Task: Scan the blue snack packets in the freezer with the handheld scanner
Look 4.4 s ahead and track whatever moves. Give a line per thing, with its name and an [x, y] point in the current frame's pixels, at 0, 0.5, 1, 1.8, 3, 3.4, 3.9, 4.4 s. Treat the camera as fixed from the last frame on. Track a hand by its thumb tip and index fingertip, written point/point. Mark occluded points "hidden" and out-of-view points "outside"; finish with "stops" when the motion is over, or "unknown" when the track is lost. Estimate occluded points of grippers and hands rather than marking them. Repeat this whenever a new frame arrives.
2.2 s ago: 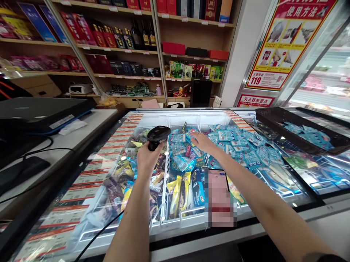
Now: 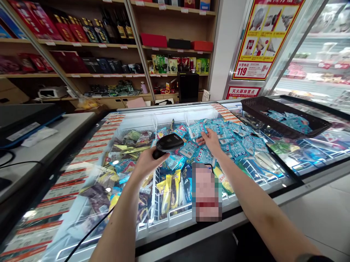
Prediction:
black handheld barcode scanner: [168, 143] [164, 141] [139, 137] [130, 137] [170, 142] [171, 143] stops
blue snack packet: [181, 132] [181, 132] [181, 132] [176, 134] [196, 134] stops
left hand: [169, 155]/[164, 156] [166, 152]/[161, 154] [147, 146]/[144, 149] [141, 146]/[138, 150] [171, 155]/[166, 155] [172, 155]/[167, 155] stops
right hand: [201, 132]/[202, 128] [201, 132]/[201, 129] [200, 133]/[200, 126] [164, 149]/[170, 136] [202, 133]/[202, 127] stops

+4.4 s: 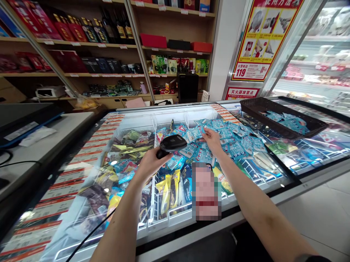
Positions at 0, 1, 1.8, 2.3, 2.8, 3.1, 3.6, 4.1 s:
black handheld barcode scanner: [172, 144] [167, 142] [171, 143] [170, 146] [170, 146] [167, 146] [194, 133] [223, 132]
left hand: [173, 155]/[168, 157] [173, 153]/[158, 133] [177, 152]/[156, 132] [129, 148]/[150, 174] [149, 145]/[161, 171] [167, 160]/[160, 146] [197, 157]/[188, 148] [189, 143]/[186, 138]
right hand: [202, 134]/[202, 127] [200, 136]/[204, 120] [190, 142]/[192, 124] [216, 123]/[210, 147] [210, 127]/[209, 151] [210, 126]/[202, 152] [194, 144]/[190, 149] [227, 137]/[218, 137]

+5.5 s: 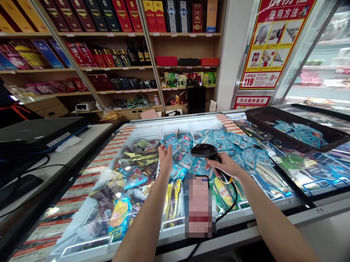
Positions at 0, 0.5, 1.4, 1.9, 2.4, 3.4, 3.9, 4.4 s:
black handheld barcode scanner: [206, 152] [205, 153] [209, 151] [210, 146] [209, 140] [203, 148] stops
blue snack packet: [171, 143] [172, 144] [135, 162] [139, 163] stops
blue snack packet: hidden hidden hidden [182, 146] [183, 144] [171, 144] hidden hidden
left hand: [170, 146]/[167, 147] [170, 145]/[167, 147] [133, 159]/[127, 157] [171, 148]/[168, 145] [187, 149]/[179, 143] [170, 145]/[166, 144] unknown
right hand: [208, 162]/[207, 163] [208, 164]/[207, 165] [209, 158]/[208, 159] [210, 153]/[208, 154] [207, 145]/[206, 148] [205, 154]/[203, 156] stops

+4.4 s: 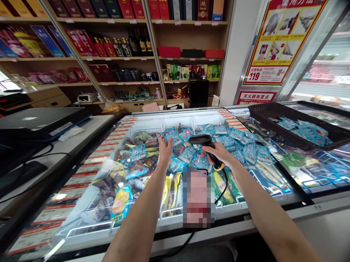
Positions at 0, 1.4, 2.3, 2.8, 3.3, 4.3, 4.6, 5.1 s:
blue snack packet: hidden [167, 137] [146, 148] [142, 148] [148, 146] stops

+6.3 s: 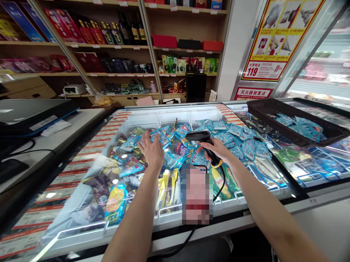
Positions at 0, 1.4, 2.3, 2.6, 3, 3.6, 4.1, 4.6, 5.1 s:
black handheld barcode scanner: [200, 137] [204, 134] [200, 138] [200, 138] [199, 139] [204, 133] [204, 133] [210, 130] [217, 126]
blue snack packet: [182, 132] [181, 139] [175, 136] [175, 136] [175, 136] [157, 134] [145, 139] [146, 144] [146, 144]
left hand: [161, 144]/[161, 136] [181, 141]/[176, 137] [170, 138]/[166, 134] [170, 138]/[166, 134] [169, 137]/[166, 134] [154, 135]/[148, 131] [159, 140]/[152, 133] [168, 143]/[171, 138] [196, 140]/[193, 133]
right hand: [202, 144]/[199, 145] [204, 140]/[203, 140] [202, 146]/[202, 148] [202, 147]/[202, 147] [202, 148]/[201, 149] [206, 141]/[204, 142] [206, 140]/[204, 141] [210, 135]/[208, 137] [215, 130]/[214, 134]

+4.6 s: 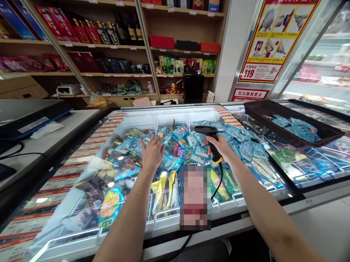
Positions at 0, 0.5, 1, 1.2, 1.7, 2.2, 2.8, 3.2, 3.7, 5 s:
black handheld barcode scanner: [208, 132] [214, 128] [215, 128] [214, 128] [212, 129] [201, 136] [196, 141] [196, 142] [198, 138] [211, 130]
blue snack packet: hidden [183, 133] [183, 133] [183, 133] [179, 133] [172, 136] [169, 137] [170, 138] [166, 137] [150, 141]
left hand: [166, 145]/[168, 140] [193, 142]/[191, 135] [193, 144]/[190, 130] [196, 142]/[189, 130] [175, 138]/[172, 134] [170, 139]/[165, 135] [167, 138]/[162, 132] [167, 138]/[163, 133] [164, 137]/[157, 131] [193, 142]/[190, 135]
right hand: [207, 137]/[206, 139] [212, 132]/[211, 136] [212, 132]/[211, 135] [212, 133]/[210, 137] [210, 134]/[208, 138] [203, 144]/[203, 144] [199, 152]/[201, 152] [199, 152]/[199, 152] [201, 148]/[201, 149] [210, 135]/[208, 138]

